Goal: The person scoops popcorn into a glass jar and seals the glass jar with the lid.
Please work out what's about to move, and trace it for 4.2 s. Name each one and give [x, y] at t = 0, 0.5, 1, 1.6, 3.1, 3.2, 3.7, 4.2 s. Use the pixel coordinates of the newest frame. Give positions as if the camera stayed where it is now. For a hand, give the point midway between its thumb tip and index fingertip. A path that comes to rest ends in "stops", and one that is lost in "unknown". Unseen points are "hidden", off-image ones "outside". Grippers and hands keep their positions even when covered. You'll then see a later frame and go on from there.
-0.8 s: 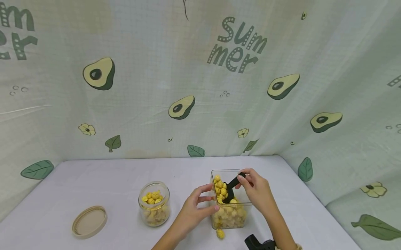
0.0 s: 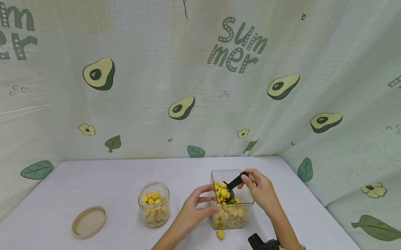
black plastic scoop: [231, 187] [231, 187] [229, 189] [231, 187] [235, 182] [235, 182] [237, 179] [238, 178]
right hand: [243, 177] [246, 175] [243, 177] [249, 173] [256, 173] [255, 173] [259, 173] [262, 173]

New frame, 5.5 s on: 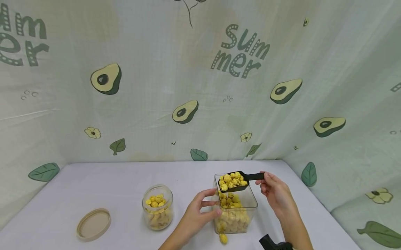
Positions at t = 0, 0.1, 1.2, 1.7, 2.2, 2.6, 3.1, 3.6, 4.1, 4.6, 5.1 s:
black plastic scoop: [241, 179] [241, 178] [217, 173] [193, 174] [185, 178] [183, 181] [180, 180] [178, 181] [178, 181] [192, 175] [214, 170]
left hand: [220, 202] [220, 202] [152, 200] [143, 204] [147, 205] [148, 204] [148, 204] [148, 205] [148, 205] [147, 204] [143, 199]
right hand: [265, 174] [265, 174] [244, 172] [218, 169] [208, 172] [205, 173] [203, 171] [195, 171] [196, 170] [215, 167] [244, 165]

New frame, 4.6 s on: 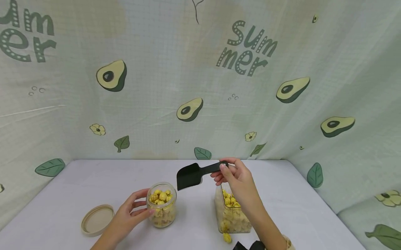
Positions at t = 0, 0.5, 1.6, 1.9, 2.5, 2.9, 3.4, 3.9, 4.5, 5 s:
black plastic scoop: [196, 173] [219, 169] [252, 181] [250, 189] [245, 197] [246, 197] [243, 196] [241, 195] [237, 194] [233, 200]
left hand: [151, 202] [148, 196] [215, 200] [221, 201] [225, 203] stops
right hand: [220, 166] [249, 164] [268, 167] [258, 173] [248, 181] [251, 182] [252, 180] [252, 179] [248, 179] [239, 186]

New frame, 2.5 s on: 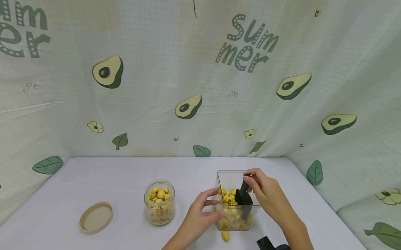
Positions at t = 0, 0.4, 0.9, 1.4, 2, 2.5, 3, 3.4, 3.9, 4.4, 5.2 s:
black plastic scoop: [244, 197] [245, 196] [242, 195] [240, 194] [235, 193] [231, 198] [234, 190] [237, 184] [240, 181] [241, 178] [242, 172]
right hand: [247, 180] [250, 181] [251, 179] [251, 177] [247, 178] [238, 185] [252, 177] [261, 175] [265, 174] [267, 176] [269, 172]

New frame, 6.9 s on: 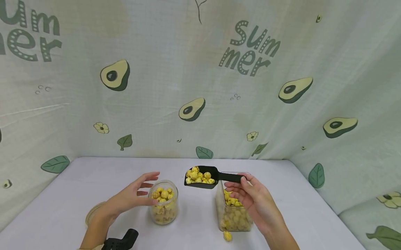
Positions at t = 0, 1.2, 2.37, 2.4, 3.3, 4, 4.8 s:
black plastic scoop: [210, 176] [186, 189] [186, 184] [186, 184] [182, 187] [170, 191] [182, 184]
left hand: [158, 189] [156, 197] stops
right hand: [240, 179] [211, 192] [203, 181] [203, 181] [196, 189] [187, 196] [195, 189]

